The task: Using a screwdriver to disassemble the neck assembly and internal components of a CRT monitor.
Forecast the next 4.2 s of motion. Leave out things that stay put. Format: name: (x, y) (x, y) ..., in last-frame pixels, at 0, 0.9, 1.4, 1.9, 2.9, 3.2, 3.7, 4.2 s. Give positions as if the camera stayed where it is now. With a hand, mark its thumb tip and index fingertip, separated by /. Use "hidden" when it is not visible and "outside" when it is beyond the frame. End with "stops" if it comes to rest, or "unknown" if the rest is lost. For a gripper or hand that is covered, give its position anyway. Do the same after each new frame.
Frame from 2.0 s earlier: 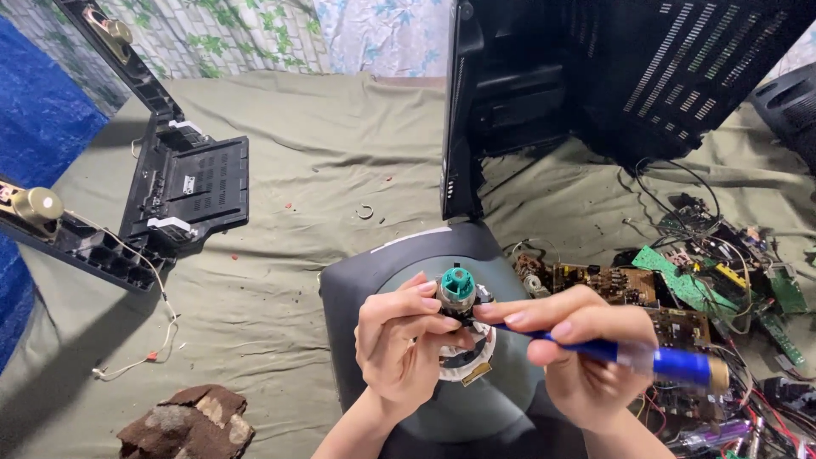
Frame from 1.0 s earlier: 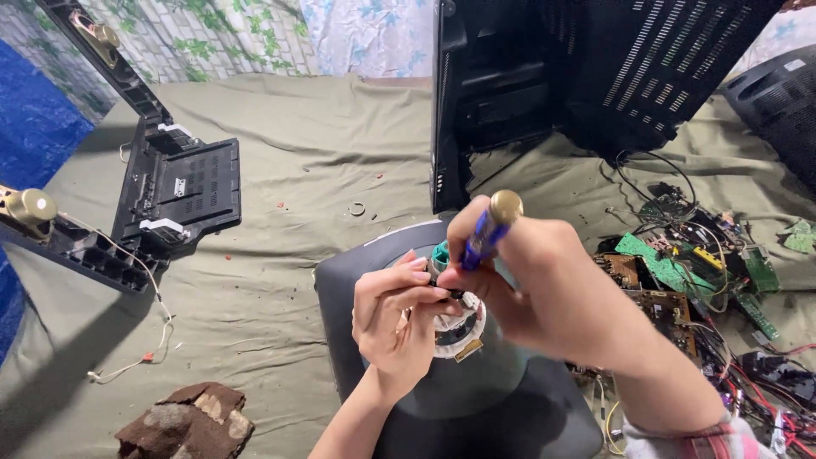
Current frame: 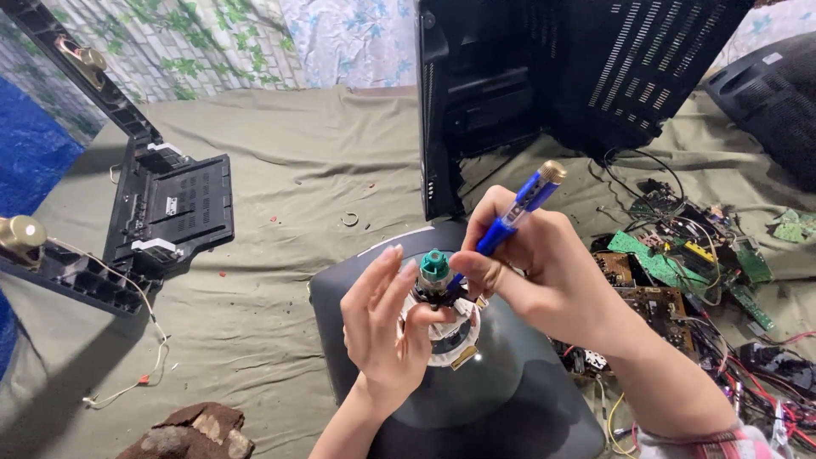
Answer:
blue screwdriver with gold cap: (507, 223) (611, 242) (485, 227) (473, 220) (519, 277) (511, 267) (530, 358) (520, 340)
black magnet ring assembly: (435, 296) (441, 280) (447, 275) (448, 278) (437, 293) stops
left hand: (434, 294)/(416, 272) (448, 302)/(406, 224) (424, 299)/(400, 227) (426, 300)/(371, 260) (452, 321)/(403, 258) (418, 298)/(428, 260) (398, 278)/(429, 251) (456, 317)/(412, 267)
right hand: (455, 268)/(470, 258) (572, 249)/(567, 249) (472, 252)/(440, 232) (455, 250)/(440, 247) (471, 270)/(451, 246) (463, 261)/(453, 247) (471, 319)/(470, 298) (472, 293)/(468, 272)

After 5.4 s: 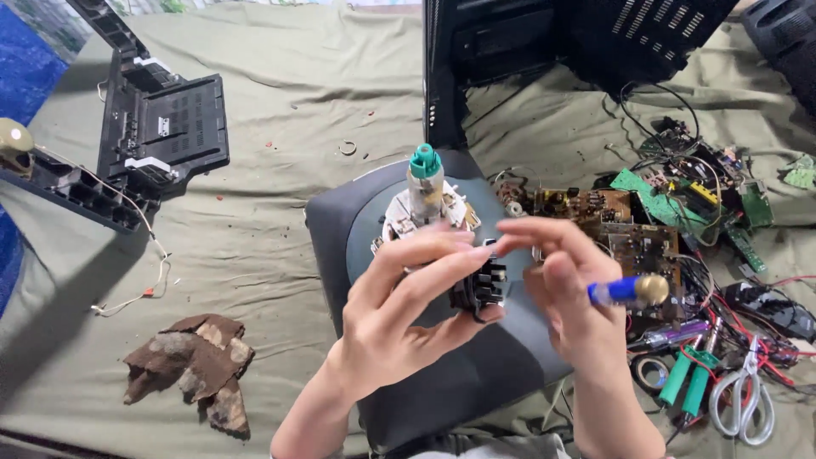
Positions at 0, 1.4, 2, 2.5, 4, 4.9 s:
blue screwdriver with gold cap: (616, 292) (532, 248) (482, 222) (491, 200) (502, 247) (509, 256)
white deflection yoke with copper coils: (425, 223) (415, 240) (410, 232) (420, 227) (418, 237) (427, 241)
left hand: (500, 305)/(476, 254) (416, 269)/(369, 193) (411, 255)/(381, 185) (438, 242)/(383, 184) (405, 291)/(382, 199) (413, 292)/(373, 233)
right hand: (558, 262)/(512, 228) (489, 241)/(480, 215) (439, 238)/(452, 188) (446, 221)/(441, 173) (454, 267)/(468, 234) (474, 285)/(476, 230)

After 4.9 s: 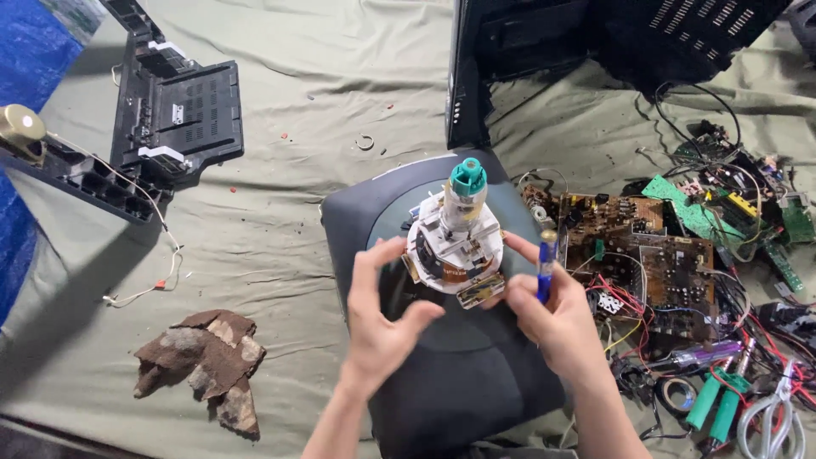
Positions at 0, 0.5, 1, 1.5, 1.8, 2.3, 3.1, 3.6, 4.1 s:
blue screwdriver with gold cap: (546, 268) (528, 282) (524, 301) (541, 242) (535, 227) (526, 232) (530, 234) (536, 233) (536, 227)
left hand: (446, 305)/(404, 240) (405, 220)/(431, 194) (376, 213)/(426, 174) (416, 278)/(407, 211) (431, 295)/(400, 229) (445, 307)/(397, 268) (416, 271)/(402, 222) (414, 268)/(407, 228) (414, 265)/(406, 227)
right hand: (507, 297)/(509, 238) (486, 298)/(498, 255) (472, 301)/(506, 262) (500, 271)/(512, 222) (502, 255)/(502, 217) (500, 250)/(493, 220) (499, 261)/(500, 222) (493, 259)/(495, 226) (495, 254)/(498, 221)

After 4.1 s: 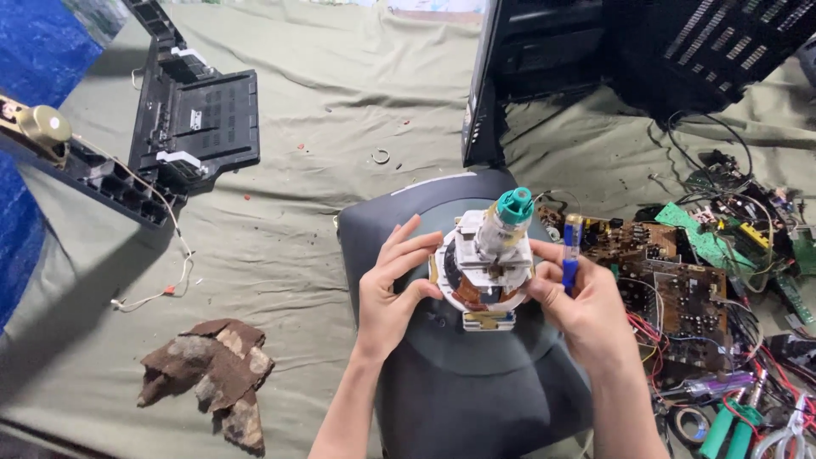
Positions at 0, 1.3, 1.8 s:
blue screwdriver with gold cap: (570, 254) (582, 259) (592, 261)
right hand: (527, 280)/(529, 246) (527, 276)/(528, 242) (538, 272)/(547, 223)

